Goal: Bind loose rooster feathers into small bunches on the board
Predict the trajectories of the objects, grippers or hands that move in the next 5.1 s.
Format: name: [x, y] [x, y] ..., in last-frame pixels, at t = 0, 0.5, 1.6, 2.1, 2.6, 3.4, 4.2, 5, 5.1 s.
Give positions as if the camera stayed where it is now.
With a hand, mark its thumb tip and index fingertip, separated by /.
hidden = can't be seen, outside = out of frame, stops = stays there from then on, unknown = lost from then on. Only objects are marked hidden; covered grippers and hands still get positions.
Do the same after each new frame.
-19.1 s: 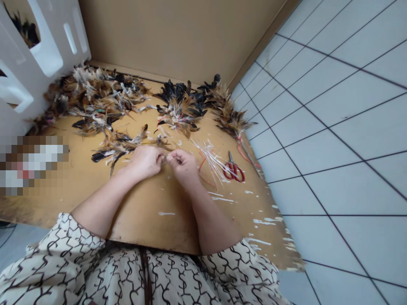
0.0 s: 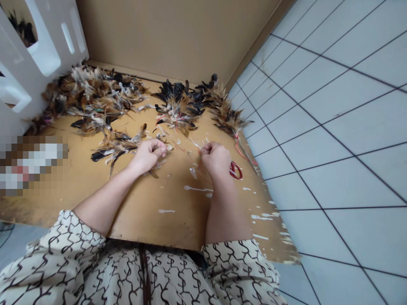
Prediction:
small brown feather bunch: [157, 165] [156, 165] [157, 164] [156, 166] [160, 162] [161, 162] [155, 170] [153, 174] [153, 173]
white tie strip: hidden [204, 150] [177, 142] [168, 152] [177, 153] [169, 157] [173, 160] [173, 160] [171, 156]
left hand: [165, 149]/[166, 152] [165, 150]/[165, 153] [166, 147]/[167, 149] [163, 147]/[164, 150] [162, 155]/[164, 159] [162, 160]/[164, 161] [170, 159]/[168, 160] [169, 160]/[168, 160] [170, 156]/[168, 157]
right hand: [204, 151]/[199, 151] [208, 156]/[203, 155] [176, 149]/[177, 148] [167, 155]/[169, 157] [172, 152]/[172, 154] [167, 155]/[171, 159] [168, 152]/[174, 157] stops

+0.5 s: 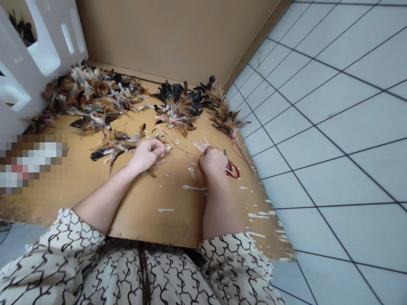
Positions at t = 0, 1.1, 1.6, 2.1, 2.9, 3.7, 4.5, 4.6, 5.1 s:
small brown feather bunch: [155, 164] [156, 163] [156, 165] [159, 161] [160, 162] [154, 169] [152, 173] [153, 172] [158, 163]
white tie strip: [202, 150] [176, 141] [167, 151] [176, 153] [168, 156] [172, 159] [172, 159] [170, 155] hidden
left hand: [165, 149]/[164, 152] [165, 146]/[166, 148] [162, 147]/[163, 149] [161, 155]/[164, 159] [161, 159]/[163, 160] [169, 158]/[167, 159] [168, 159]/[167, 159] [169, 155]/[167, 156] [160, 147]/[161, 150]
right hand: [206, 156]/[202, 155] [175, 148]/[176, 147] [166, 154]/[169, 156] [171, 151]/[171, 153] [166, 154]/[170, 159] [167, 151]/[173, 156] [167, 152]/[173, 156] [166, 152]/[172, 156] [163, 153]/[162, 161]

